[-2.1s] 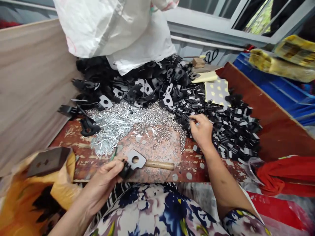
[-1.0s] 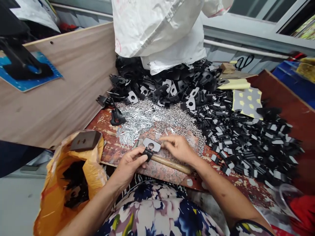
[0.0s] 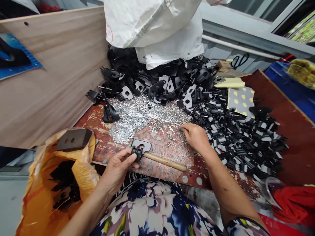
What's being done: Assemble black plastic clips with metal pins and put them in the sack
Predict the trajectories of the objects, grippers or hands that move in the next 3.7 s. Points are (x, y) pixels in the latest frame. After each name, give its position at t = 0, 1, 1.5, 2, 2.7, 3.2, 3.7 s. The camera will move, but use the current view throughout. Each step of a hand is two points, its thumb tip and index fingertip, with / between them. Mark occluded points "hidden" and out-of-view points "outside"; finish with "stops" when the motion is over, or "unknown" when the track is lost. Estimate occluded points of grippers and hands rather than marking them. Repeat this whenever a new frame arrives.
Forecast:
small hammer with green head and wooden handle: (157, 158) (157, 158) (157, 158) (157, 158) (149, 155) (143, 152) (155, 152)
black plastic clip plate with round hole: (140, 147) (151, 152) (147, 148) (145, 150) (141, 143) (125, 169) (119, 167)
small black plastic clip lever: (137, 153) (151, 163) (141, 155) (137, 157) (134, 154) (113, 165) hidden
thin metal pin: (179, 127) (155, 158) hidden hidden hidden hidden hidden
left hand: (138, 155)/(137, 156) (154, 165)/(147, 174) (144, 150)/(140, 155) (137, 150)/(138, 153) (135, 148)/(136, 152) (118, 168)/(118, 159) (114, 162)/(118, 173)
right hand: (183, 128)/(180, 129) (159, 155)/(160, 152) (178, 129)/(173, 129) (178, 133)/(173, 132) (141, 155)/(135, 159) (143, 159)/(144, 157) (164, 165)/(155, 154)

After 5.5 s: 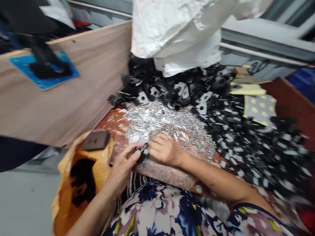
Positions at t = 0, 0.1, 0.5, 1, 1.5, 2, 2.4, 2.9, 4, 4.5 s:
black plastic clip plate with round hole: (143, 148) (151, 150) (160, 152) (160, 152) (161, 151) (169, 157) (180, 157) (176, 157) (177, 137) (176, 146)
small black plastic clip lever: hidden hidden (223, 122) (200, 155) (192, 155) (204, 145) (181, 163) (180, 157) (182, 141) (179, 150)
left hand: (140, 152)/(141, 145) (153, 155)/(151, 155) (160, 156)/(156, 155) (158, 155)/(154, 159) (156, 152)/(156, 152) (165, 158)/(163, 159) (182, 168)/(180, 168) (177, 165)/(175, 168) (183, 148)/(178, 142) (176, 153)/(175, 154)

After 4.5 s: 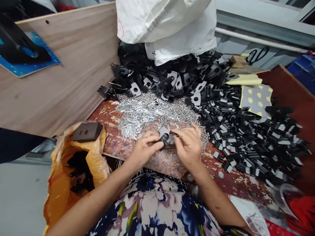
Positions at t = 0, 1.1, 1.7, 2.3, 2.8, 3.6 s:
black plastic clip plate with round hole: (164, 135) (157, 145) (158, 145) (167, 148) (157, 144) (155, 140)
small black plastic clip lever: (167, 139) (154, 150) (155, 150) (167, 159) (151, 149) (148, 149)
left hand: (164, 142)/(164, 143) (154, 153)/(150, 155) (156, 152)/(151, 154) (170, 164)/(165, 168) (157, 150)/(149, 156) (149, 140)/(149, 145)
right hand: (178, 136)/(170, 132) (185, 151)/(184, 147) (183, 138)/(181, 140) (172, 163)/(174, 158) (182, 141)/(179, 143) (163, 148)/(150, 144)

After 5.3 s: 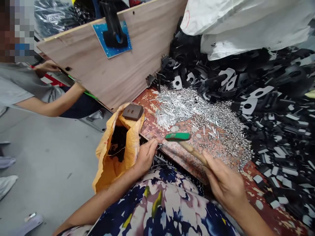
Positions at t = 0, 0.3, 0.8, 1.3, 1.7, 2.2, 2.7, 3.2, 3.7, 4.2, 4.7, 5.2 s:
small hammer with green head and wooden handle: (194, 152) (187, 154) (192, 148) (208, 157) stops
black plastic clip plate with round hole: (249, 106) (249, 106) (249, 106) (244, 102) (186, 137) (177, 127) (209, 148) (205, 150) (193, 153) (190, 149) stops
small black plastic clip lever: hidden hidden hidden hidden hidden (264, 130) (217, 150) (210, 155) (194, 160) (189, 153) stops
right hand: (206, 167)/(199, 152) (202, 169)/(196, 154) (199, 157)/(194, 151) (234, 108)/(229, 99) (232, 135)/(222, 134) (269, 130)/(264, 128) (227, 149)/(219, 143) (215, 156)/(210, 151) (199, 167)/(192, 158) (216, 147)/(212, 148) (206, 149)/(204, 153) (223, 141)/(221, 142)

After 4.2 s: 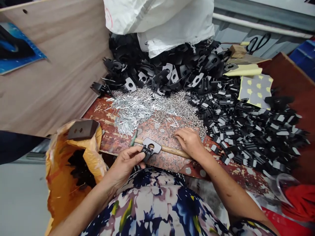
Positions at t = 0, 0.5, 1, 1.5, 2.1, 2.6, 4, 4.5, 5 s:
small hammer with green head and wooden handle: (164, 149) (164, 149) (164, 149) (164, 149) (164, 149) hidden (156, 145) (148, 155) (160, 150)
black plastic clip plate with round hole: (151, 147) (152, 149) (153, 148) (153, 144) (150, 144) (145, 137) (124, 156) (123, 157) hidden
small black plastic clip lever: (147, 153) (148, 154) (149, 153) (154, 152) (141, 150) (138, 148) hidden hidden hidden
thin metal pin: hidden hidden (175, 128) (156, 149) hidden hidden hidden hidden hidden
left hand: (147, 154)/(146, 157) (149, 153)/(148, 158) (149, 154)/(148, 158) (156, 148)/(148, 157) (143, 146)/(140, 151) (139, 140)/(141, 145) (119, 152)/(123, 162) (119, 152)/(120, 163) unknown
right hand: (176, 135)/(174, 137) (167, 140)/(167, 144) (176, 129)/(177, 130) (156, 150)/(156, 152) (172, 133)/(166, 136) (146, 142)/(140, 141) (166, 156)/(155, 146) (160, 162)/(150, 153) (167, 133)/(165, 136)

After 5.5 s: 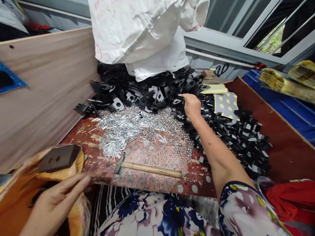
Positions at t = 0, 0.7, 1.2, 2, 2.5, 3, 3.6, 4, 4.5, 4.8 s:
black plastic clip plate with round hole: (180, 98) (142, 166) (135, 174) (135, 173) (145, 166) (144, 168) (142, 162) (151, 168) (140, 162) (136, 160)
small black plastic clip lever: hidden hidden (181, 123) (150, 148) stops
small black plastic clip lever: hidden hidden hidden hidden (147, 171) (144, 177) (144, 172) (151, 182) (133, 171) (128, 170)
left hand: (101, 180)/(103, 172) (133, 167)/(137, 165) (125, 176)/(129, 173) (127, 180)/(130, 176) (146, 176)/(149, 176) (143, 177)/(146, 178) (145, 176)/(145, 182) (153, 189)/(154, 196) (135, 168)/(130, 177) (126, 166)/(126, 172)
right hand: (184, 101)/(178, 98) (190, 121)/(184, 119) (184, 124)/(178, 124) (162, 164)/(155, 162) (153, 166)/(145, 166) (149, 176)/(141, 174) (163, 156)/(162, 160) (152, 197)/(155, 182) (169, 142)/(167, 144) (169, 138)/(166, 138)

